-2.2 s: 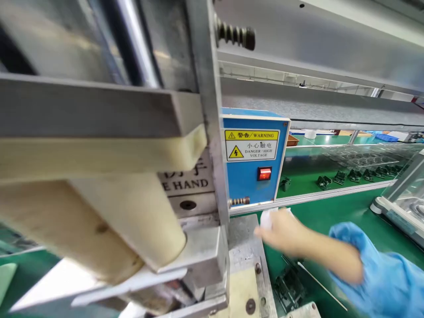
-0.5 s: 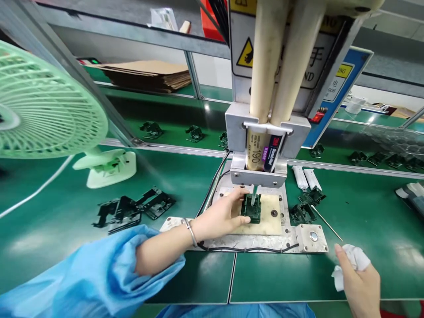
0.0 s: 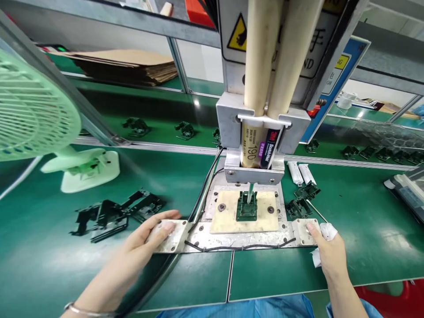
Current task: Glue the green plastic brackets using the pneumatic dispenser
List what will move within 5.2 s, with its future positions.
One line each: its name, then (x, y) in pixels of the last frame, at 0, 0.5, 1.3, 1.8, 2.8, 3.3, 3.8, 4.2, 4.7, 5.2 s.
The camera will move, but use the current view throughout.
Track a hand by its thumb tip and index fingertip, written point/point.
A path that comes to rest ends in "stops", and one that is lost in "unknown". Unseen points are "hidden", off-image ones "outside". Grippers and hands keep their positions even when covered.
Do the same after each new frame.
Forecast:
white wiping cloth: (325, 238) (293, 275) (273, 282) (264, 304) (268, 290) (259, 289) (266, 293) (266, 296) (278, 305) (307, 276)
right hand: (308, 222)/(320, 237) (311, 267)/(290, 260) (288, 293)/(277, 299) (277, 311)/outside (286, 279)/(285, 276) (272, 271)/(258, 289) unknown

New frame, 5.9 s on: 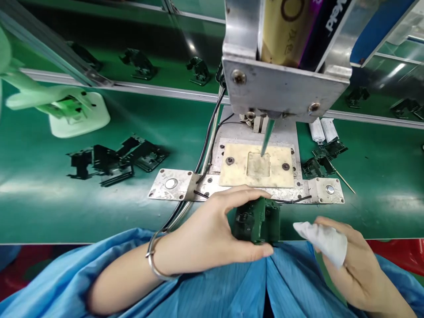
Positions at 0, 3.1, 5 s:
white wiping cloth: (325, 240) (305, 208) (292, 223)
right hand: (323, 251)/(305, 237) (300, 214)/(293, 210) (299, 261)/(282, 226)

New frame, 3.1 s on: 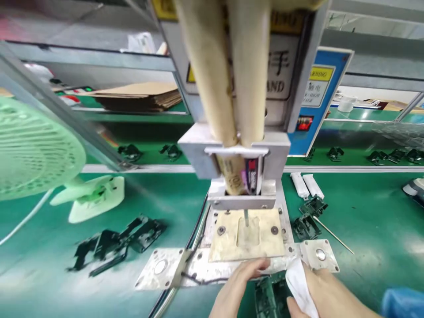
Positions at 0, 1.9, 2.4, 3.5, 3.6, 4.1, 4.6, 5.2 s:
white wiping cloth: (299, 285) (290, 311) (268, 305) (295, 296) (298, 295) (284, 299) (286, 295) (288, 296)
right hand: (295, 295)/(288, 290) outside/(282, 317) outside/(257, 307) unknown

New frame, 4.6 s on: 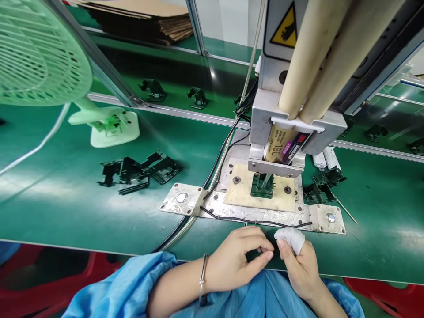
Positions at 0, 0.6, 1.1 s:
left hand: (270, 252)/(274, 256) (261, 233)/(267, 229) (269, 188)/(266, 166)
right hand: (281, 241)/(276, 248) (283, 240)/(274, 235) (280, 242)/(272, 239)

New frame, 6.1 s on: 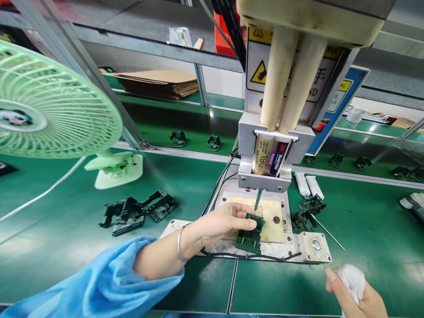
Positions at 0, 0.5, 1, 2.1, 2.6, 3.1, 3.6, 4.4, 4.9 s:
white wiping cloth: hidden (353, 268) (338, 255) hidden hidden (338, 251) (335, 252) (340, 251) (339, 251)
green plastic bracket: (250, 233) (254, 214) (254, 218) stops
left hand: (260, 224)/(257, 216) (258, 229)/(260, 199) (187, 220)/(189, 213) (186, 226)/(189, 222) (188, 225)/(188, 222) (187, 221)/(187, 216) (188, 219)/(186, 216) (189, 221)/(187, 219) (200, 224)/(197, 214)

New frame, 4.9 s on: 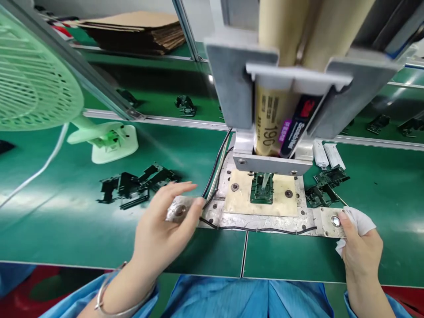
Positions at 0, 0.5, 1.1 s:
white wiping cloth: (357, 225) (358, 226) (334, 301)
green plastic bracket: (262, 188) (263, 193) (263, 262)
left hand: (201, 199)/(197, 188) (269, 202)/(266, 179) (273, 317)/(281, 243)
right hand: (339, 212)/(343, 210) (339, 213)/(343, 211) outside/(304, 278)

